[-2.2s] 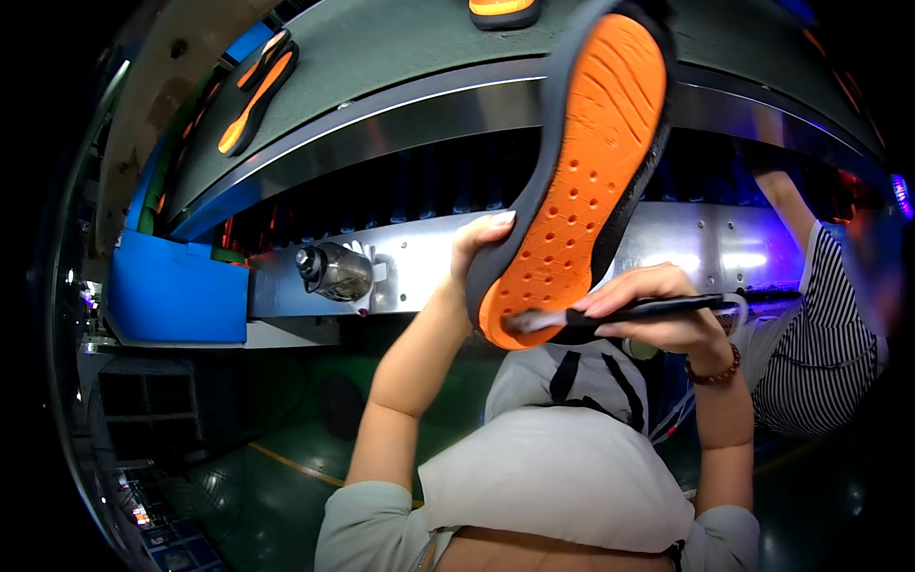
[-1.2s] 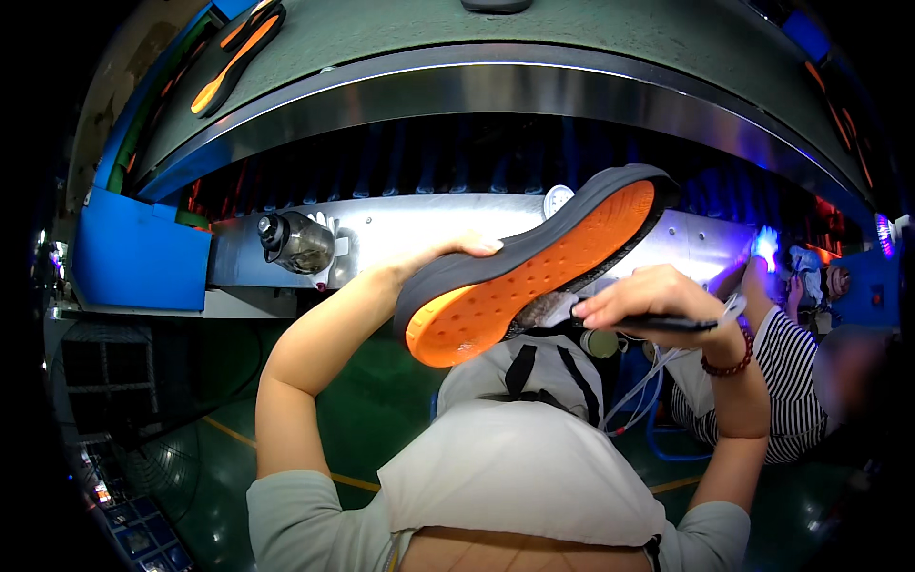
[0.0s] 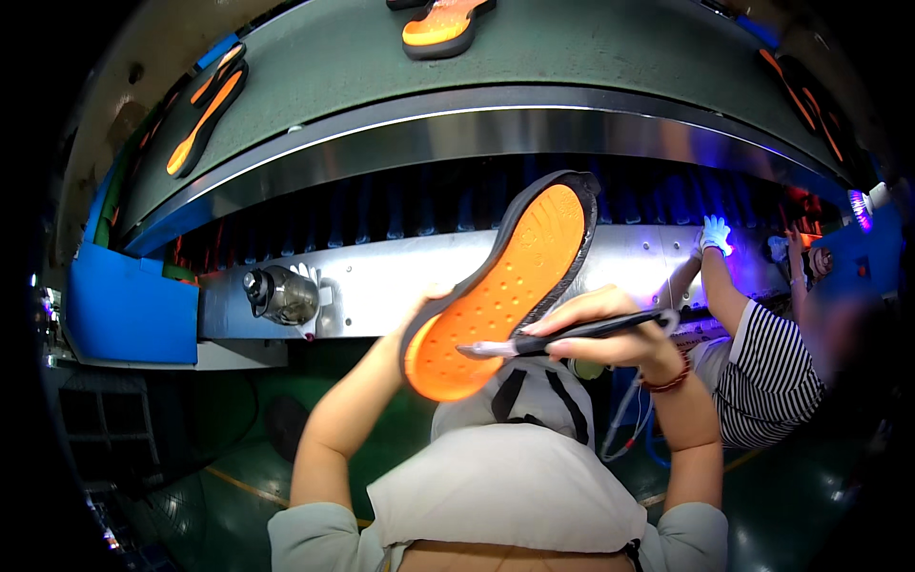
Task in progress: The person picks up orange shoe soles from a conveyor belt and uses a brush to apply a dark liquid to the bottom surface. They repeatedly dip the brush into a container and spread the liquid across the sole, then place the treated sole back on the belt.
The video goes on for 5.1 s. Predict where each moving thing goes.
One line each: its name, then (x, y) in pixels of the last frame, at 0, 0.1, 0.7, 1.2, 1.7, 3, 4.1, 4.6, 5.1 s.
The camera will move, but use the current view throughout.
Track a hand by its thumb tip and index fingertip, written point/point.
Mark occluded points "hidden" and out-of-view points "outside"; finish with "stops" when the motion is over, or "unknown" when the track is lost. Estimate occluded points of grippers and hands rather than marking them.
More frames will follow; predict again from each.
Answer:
orange and black shoe sole: (503, 289) (509, 285) (454, 283) (458, 292) (597, 24) outside stops
orange and black shoe sole: (786, 86) (786, 86) (786, 86) (786, 86) (786, 86) (786, 86) (786, 86) (786, 86) (853, 154)
black-handled brush with feed tube: (565, 335) (566, 296) (584, 278) (631, 300) (640, 324) (602, 334) (641, 295) (644, 309) (650, 310)
left hand: (449, 293)/(490, 292) (457, 287)/(502, 287) (421, 290)/(459, 286) (399, 317)/(444, 314) (547, 23)/(597, 43) (603, 73)/(593, 56) (740, 116)/(730, 100) (785, 131)/(785, 104) (781, 130)/(771, 111)
right hand: (565, 338)/(550, 319) (562, 304)/(552, 292) (585, 277)/(574, 270) (631, 296)/(626, 288) (649, 322)/(644, 318) (611, 333)/(607, 327) (643, 294)/(638, 288) (643, 307)/(639, 308) (649, 302)/(643, 297)

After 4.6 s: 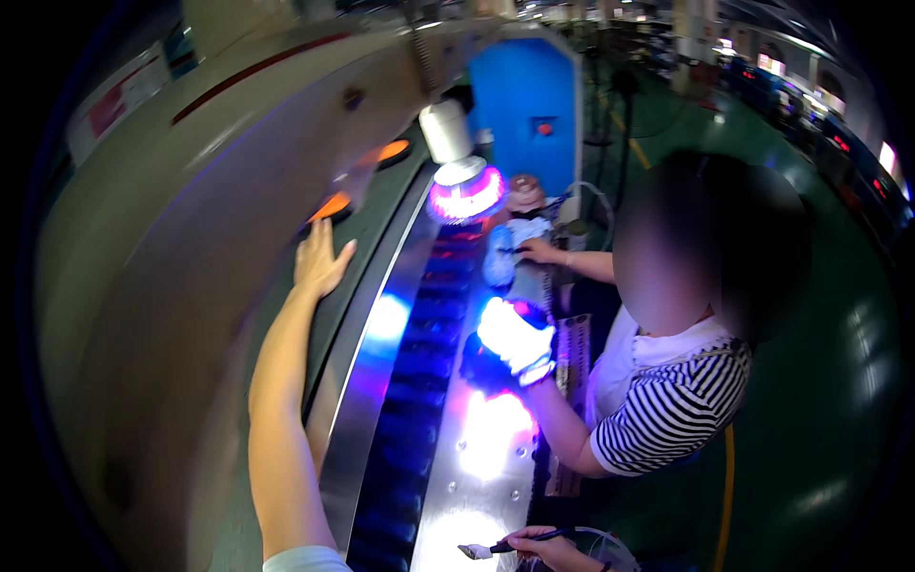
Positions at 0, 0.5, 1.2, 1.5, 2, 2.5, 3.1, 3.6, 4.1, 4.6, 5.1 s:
orange and black shoe sole: (330, 209) (337, 235) outside outside outside hidden hidden hidden hidden hidden hidden
black-handled brush with feed tube: (515, 542) (518, 534) outside outside outside outside outside outside hidden hidden outside
left hand: (349, 245)/(322, 221) (346, 255)/(323, 256) outside outside outside unknown
right hand: (511, 544)/(511, 547) (508, 537)/(502, 536) outside outside outside outside outside unknown

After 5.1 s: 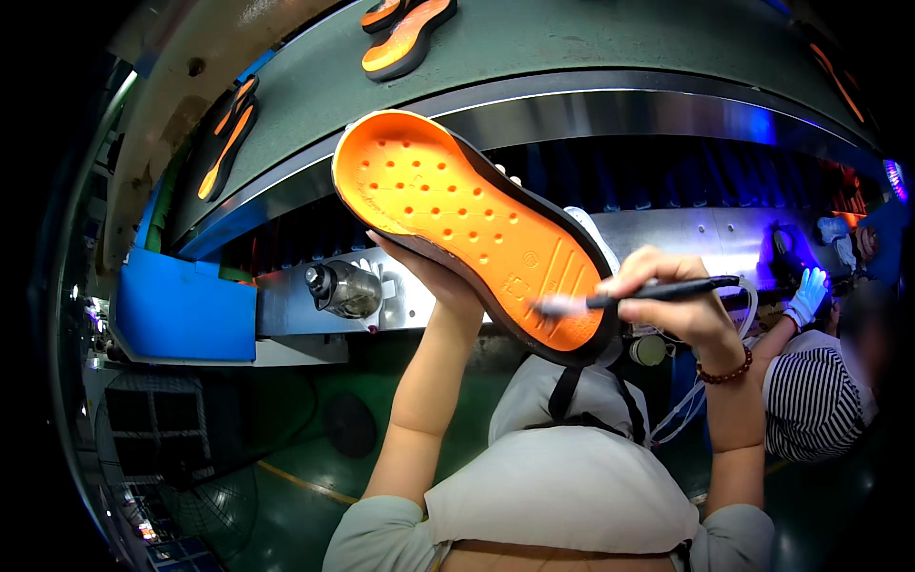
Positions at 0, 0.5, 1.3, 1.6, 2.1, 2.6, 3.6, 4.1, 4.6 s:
orange and black shoe sole: (475, 232) (462, 228) (531, 180) (533, 185) (549, 206) (594, 287) (560, 312) (568, 291) (587, 292)
black-handled brush with feed tube: (629, 296) (621, 352) (580, 354) (571, 352) (572, 403) (597, 379) (644, 358) (628, 299) (607, 279)
left hand: (369, 234)/(450, 161) (355, 226)/(437, 158) (454, 260)/(516, 213) (451, 263)/(517, 215) (454, 264)/(501, 242) (512, 279)/(565, 275) (463, 294)/(492, 290) (511, 247)/(577, 249) (525, 255)/(579, 246)
right hand: (617, 329)/(608, 311) (620, 364)/(609, 346) (584, 361)/(582, 346) (580, 357)/(576, 339) (575, 407)/(565, 395) (596, 395)/(585, 385) (639, 371)/(629, 361) (621, 300)/(619, 286) (595, 275)/(597, 264)

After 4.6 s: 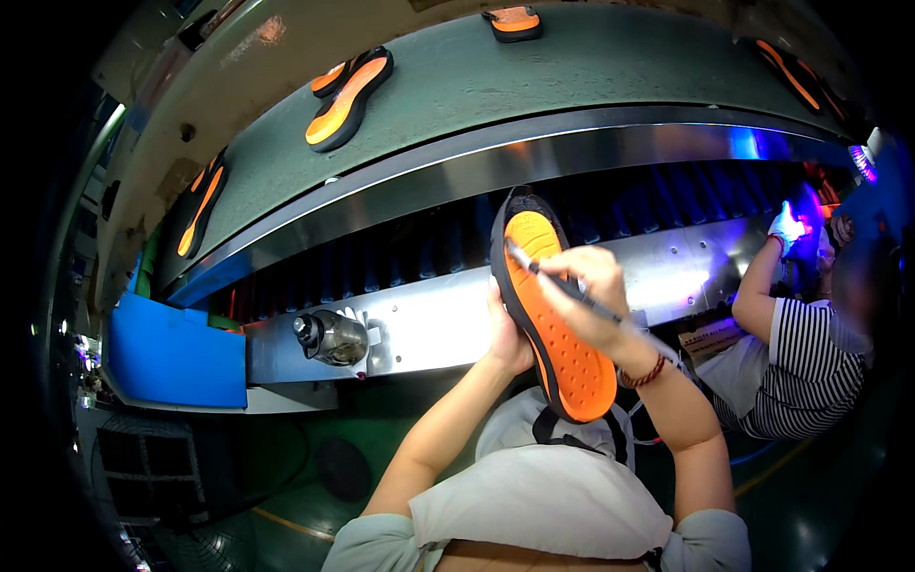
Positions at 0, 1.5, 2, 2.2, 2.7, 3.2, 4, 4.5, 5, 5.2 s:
orange and black shoe sole: (553, 309) (462, 250) (457, 242) (458, 238) (536, 208) (577, 289) (541, 329) (530, 335) (514, 342) (505, 343)
black-handled brush with feed tube: (565, 286) (584, 347) (603, 325) (615, 327) (604, 361) (608, 333) (650, 335) (639, 312) (657, 304) (663, 308)
left hand: (485, 279)/(540, 264) (373, 252)/(452, 193) (356, 244)/(426, 189) (360, 238)/(428, 188) (454, 273)/(504, 243) (528, 278)/(555, 290) (484, 304)/(506, 315) (448, 315)/(471, 322) (428, 319)/(452, 326) (423, 317)/(447, 324)
right hand: (552, 284)/(552, 272) (589, 351)/(580, 336) (601, 353)/(587, 330) (620, 351)/(605, 328) (609, 367)/(592, 346) (610, 357)/(592, 347) (641, 350)/(625, 342) (644, 330)/(630, 317) (655, 329)/(641, 317) (655, 324)/(641, 315)

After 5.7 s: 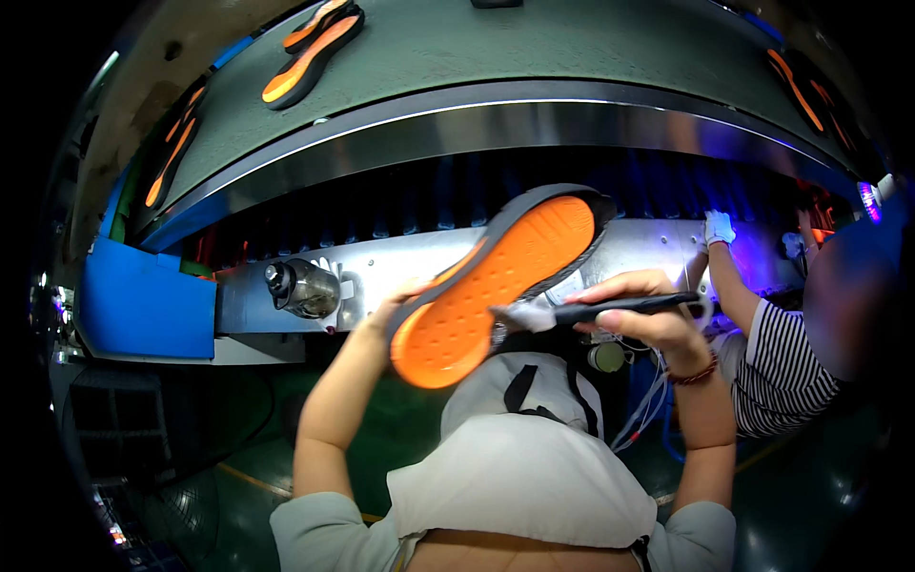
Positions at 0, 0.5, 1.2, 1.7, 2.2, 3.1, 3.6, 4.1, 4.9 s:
orange and black shoe sole: (497, 286) (519, 269) (527, 265) (532, 272) (513, 267) (523, 257) (526, 254) (536, 256) (566, 24)
black-handled brush with feed tube: (593, 309) (560, 321) (554, 280) (627, 237) (618, 262) (562, 290) (570, 299) (606, 268) (682, 350)
left hand: (428, 276)/(464, 276) (467, 264)/(502, 261) (487, 266)/(523, 265) (472, 279)/(510, 276) (460, 271)/(501, 268) (488, 262)/(529, 258) (498, 254)/(532, 258) (486, 265)/(529, 257) (513, 50)/(569, 52)
right hand: (597, 322)/(580, 305) (550, 320)/(551, 311) (545, 282)/(548, 267) (622, 227)/(610, 228) (650, 245)/(619, 251) (559, 290)/(558, 285) (569, 293)/(562, 287) (612, 264)/(594, 261) (704, 356)/(687, 344)

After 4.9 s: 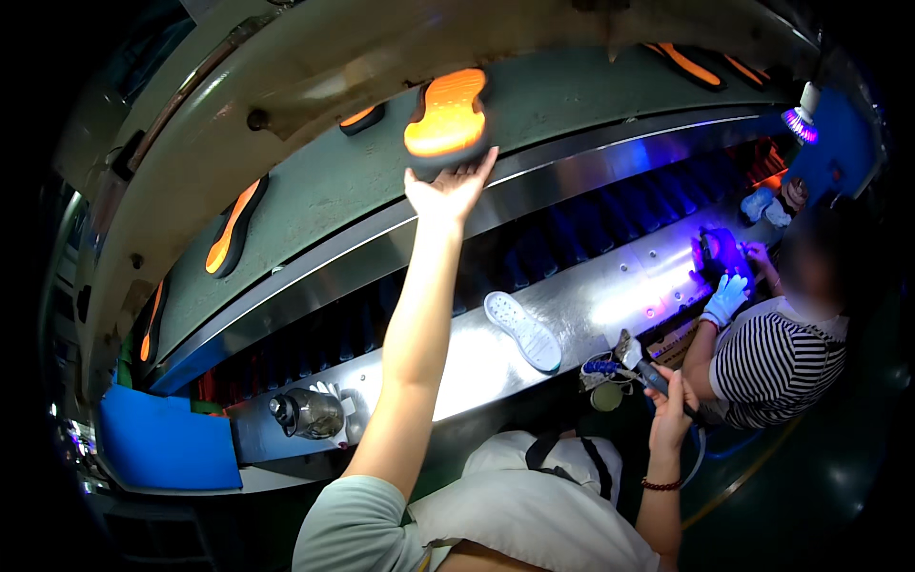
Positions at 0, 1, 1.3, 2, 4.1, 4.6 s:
orange and black shoe sole: (448, 119) (421, 136) stops
black-handled brush with feed tube: (655, 378) (535, 364) (531, 369) (535, 373) hidden hidden
left hand: (409, 163)/(461, 143) (371, 202)/(336, 185) (376, 200)/(344, 186) (379, 200)/(355, 188) (318, 204)/(321, 212) (321, 203)/(324, 211)
right hand: (679, 375)/(659, 369) (551, 348)/(532, 356) (545, 354)/(528, 359) (554, 361)/(541, 360) unknown

